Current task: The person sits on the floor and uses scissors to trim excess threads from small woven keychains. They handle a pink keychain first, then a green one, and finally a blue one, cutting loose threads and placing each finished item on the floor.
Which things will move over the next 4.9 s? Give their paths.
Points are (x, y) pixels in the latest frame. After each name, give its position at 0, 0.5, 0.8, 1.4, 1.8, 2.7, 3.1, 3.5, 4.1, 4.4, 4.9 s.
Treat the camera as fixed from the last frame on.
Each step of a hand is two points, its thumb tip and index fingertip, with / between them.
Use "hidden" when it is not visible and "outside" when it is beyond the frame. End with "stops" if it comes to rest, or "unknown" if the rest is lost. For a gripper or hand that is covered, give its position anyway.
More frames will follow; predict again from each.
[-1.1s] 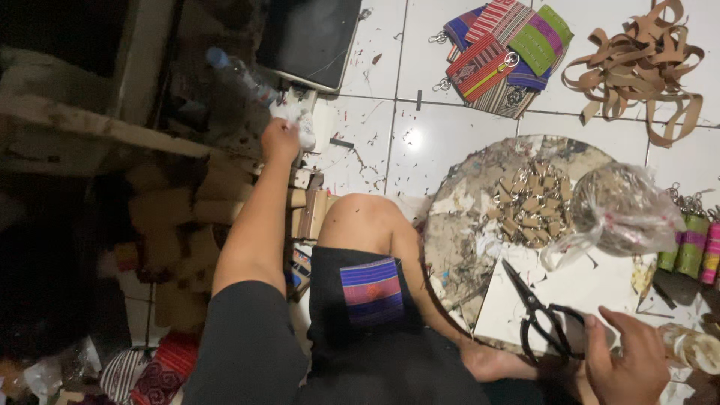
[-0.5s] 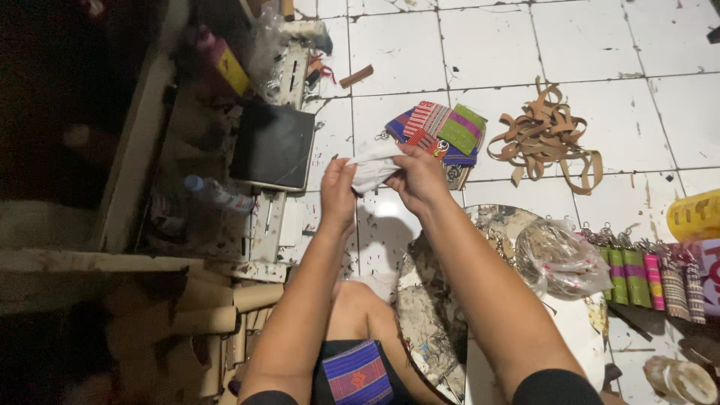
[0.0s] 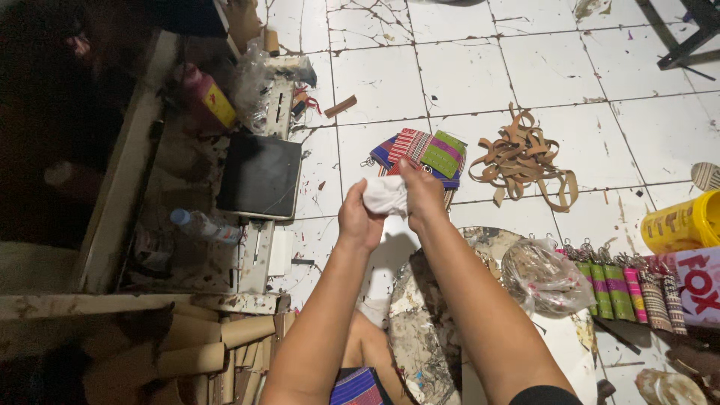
crumpled white tissue: (385, 195) (388, 237) (389, 245) (388, 271) (352, 284) (355, 44) hidden hidden hidden hidden hidden
blue woven keychain pouch with red stripe: (358, 390) (358, 390) (358, 390) (358, 390) (358, 390) (358, 390) (358, 390) outside (387, 369) outside outside
black scissors: (528, 401) (528, 401) (528, 401) (528, 401) (528, 401) (528, 401) (528, 401) (515, 401) outside outside outside
left hand: (368, 180)/(380, 174) (378, 225)/(373, 222) (383, 247)/(380, 239) (373, 264)/(372, 249) (339, 278)/(335, 257) (322, 327)/(318, 304) (334, 401)/(315, 375) outside/(334, 401) outside outside outside
right hand: (395, 158)/(399, 177) (391, 221)/(394, 215) (397, 240)/(397, 231) (397, 272)/(399, 248) (372, 310)/(380, 288) (377, 39)/(381, 43) (458, 317)/(462, 315) outside/(540, 393) outside outside outside

